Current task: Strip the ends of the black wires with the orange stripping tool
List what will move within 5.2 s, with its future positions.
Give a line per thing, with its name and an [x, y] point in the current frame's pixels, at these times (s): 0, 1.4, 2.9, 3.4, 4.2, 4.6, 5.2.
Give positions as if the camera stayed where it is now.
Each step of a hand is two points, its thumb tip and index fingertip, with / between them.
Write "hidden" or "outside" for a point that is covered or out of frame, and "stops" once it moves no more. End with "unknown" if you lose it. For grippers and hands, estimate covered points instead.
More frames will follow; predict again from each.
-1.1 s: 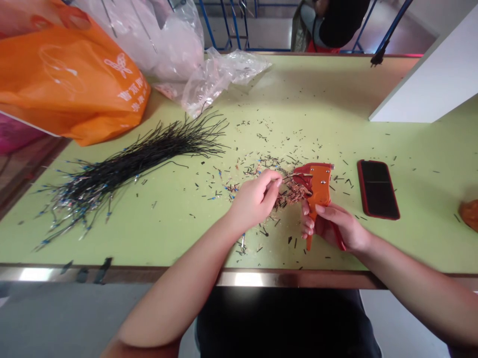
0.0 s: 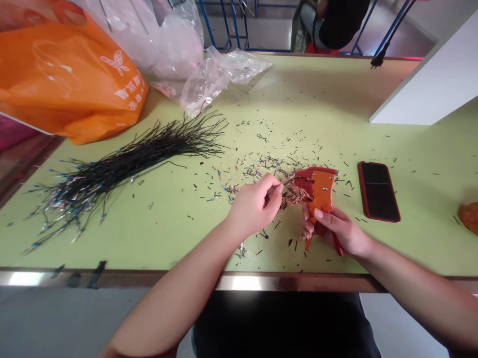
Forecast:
orange wire stripping tool: [321, 194] [328, 188] [349, 188] [328, 202] [320, 225] [339, 205] [321, 201]
single black wire: [281, 185] [274, 171] [286, 192] [283, 178] [291, 204] [282, 195] [284, 190]
left hand: [278, 190]/[276, 197] [269, 176]/[275, 176] [274, 190]/[278, 201] [278, 184]/[283, 189] [289, 207]/[280, 217] [283, 195]/[269, 209] [283, 192]/[272, 206]
right hand: [314, 210]/[307, 220] [324, 208]/[308, 210] [357, 201]/[356, 207] [310, 224]/[298, 213] [308, 219]/[304, 208] [317, 217]/[313, 214] [319, 224]/[314, 234]

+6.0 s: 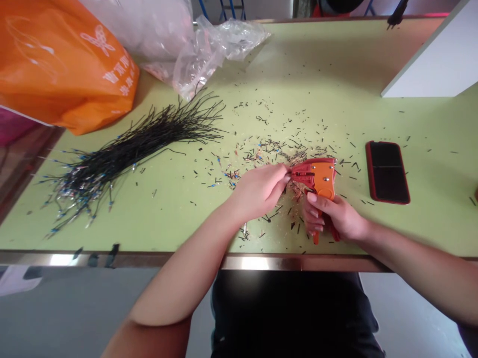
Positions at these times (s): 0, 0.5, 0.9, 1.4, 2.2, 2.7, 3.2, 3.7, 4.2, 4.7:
orange wire stripping tool: [322, 184] [329, 176] [373, 146] [334, 170] [326, 174] [327, 174] [320, 177] [317, 185] [316, 188] [318, 184]
single black wire: [289, 174] [292, 167] [272, 156] [285, 164] [308, 180] [310, 187] [291, 166] [288, 172] [287, 176] [291, 174]
left hand: [285, 176]/[285, 181] [292, 169]/[285, 183] [270, 151]/[269, 168] [280, 169]/[283, 177] [299, 189]/[293, 203] [302, 194]/[297, 207] [286, 170]/[285, 184] [281, 174]/[278, 189] [277, 177]/[271, 189] [279, 176]/[281, 176]
right hand: [306, 195]/[319, 217] [320, 191]/[321, 215] [370, 143]/[361, 169] [328, 180]/[311, 189] [324, 180]/[308, 206] [324, 179]/[317, 212] [335, 167]/[312, 205] [334, 175]/[309, 215] [325, 189]/[305, 217] [326, 181]/[309, 214]

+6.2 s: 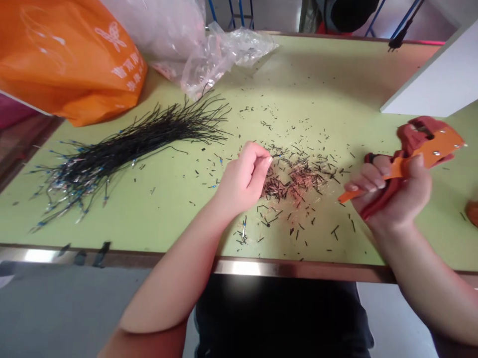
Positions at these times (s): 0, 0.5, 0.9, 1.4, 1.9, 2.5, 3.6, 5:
orange wire stripping tool: [415, 156] [323, 182] [325, 180] [327, 181] [332, 175] [320, 188] [321, 189] [328, 184]
single black wire: [272, 157] [305, 187] [306, 187] [308, 191] [289, 185] [291, 173] [289, 178] [289, 169]
left hand: [267, 164]/[267, 167] [293, 189]/[295, 193] [296, 191]/[297, 198] [299, 194]/[299, 200] [294, 184]/[294, 187] [280, 178]/[286, 175] [277, 177]/[281, 181] [280, 174]/[285, 176]
right hand: [413, 155]/[384, 181] [330, 186]/[302, 206] [331, 184]/[301, 206] [327, 183]/[309, 214] [345, 174]/[317, 207] [334, 185]/[304, 218] [311, 195]/[314, 220] [341, 184]/[310, 214]

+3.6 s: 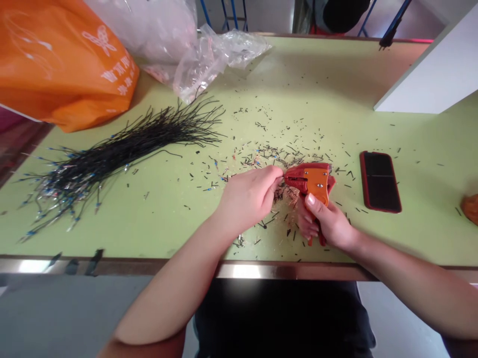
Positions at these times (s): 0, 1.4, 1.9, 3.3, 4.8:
orange wire stripping tool: [316, 189] [322, 184] [329, 184] hidden [317, 185]
single black wire: [285, 178] [283, 169] [283, 174] [300, 184] [287, 173]
left hand: [272, 178]/[277, 182] [275, 175]/[280, 177] [268, 171]/[272, 178] [291, 193]/[291, 200] [275, 176]/[277, 173]
right hand: [306, 195]/[310, 220] [335, 184]/[306, 215] [350, 182]/[336, 214] unknown

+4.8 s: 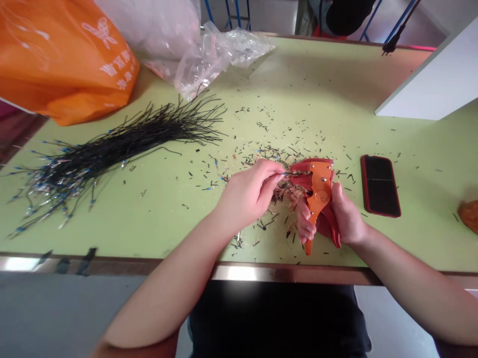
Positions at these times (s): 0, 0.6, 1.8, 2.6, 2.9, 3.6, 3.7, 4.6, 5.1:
orange wire stripping tool: [319, 188] [318, 190] [365, 167] [325, 183] [328, 183] [325, 184] [324, 184] [323, 190] [320, 196]
single black wire: [289, 174] [289, 179] [282, 169] [305, 192] [309, 195] [309, 196] [309, 196] [291, 174] [291, 183]
left hand: [277, 177]/[279, 174] [277, 179]/[280, 178] [273, 174]/[278, 177] [299, 195]/[298, 202] [303, 201]/[300, 207] [304, 203]/[300, 209] [304, 203]/[302, 207] [284, 175]/[283, 184] [285, 177]/[283, 188]
right hand: [338, 179]/[308, 218] [321, 190]/[312, 225] [374, 166]/[342, 194] [325, 193]/[291, 195] [323, 192]/[293, 207] [323, 194]/[308, 223] [323, 193]/[311, 224] [337, 185]/[305, 212] [321, 195]/[311, 229]

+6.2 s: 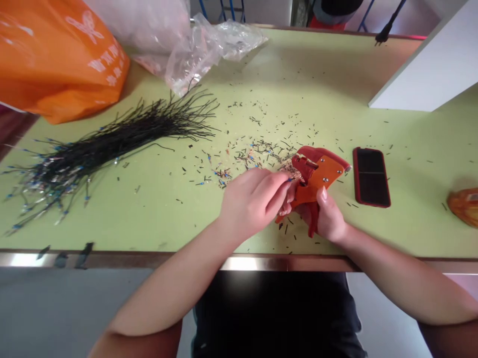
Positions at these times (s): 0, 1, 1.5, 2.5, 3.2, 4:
orange wire stripping tool: [318, 179] [313, 175] [320, 172] [340, 164] [351, 158] [336, 159]
left hand: [283, 182]/[288, 184] [284, 186]/[279, 203] [290, 192]/[284, 205] [287, 186]/[289, 191] [221, 129]/[219, 106] [211, 158]/[217, 159]
right hand: [321, 186]/[292, 202] [311, 188]/[290, 193] unknown

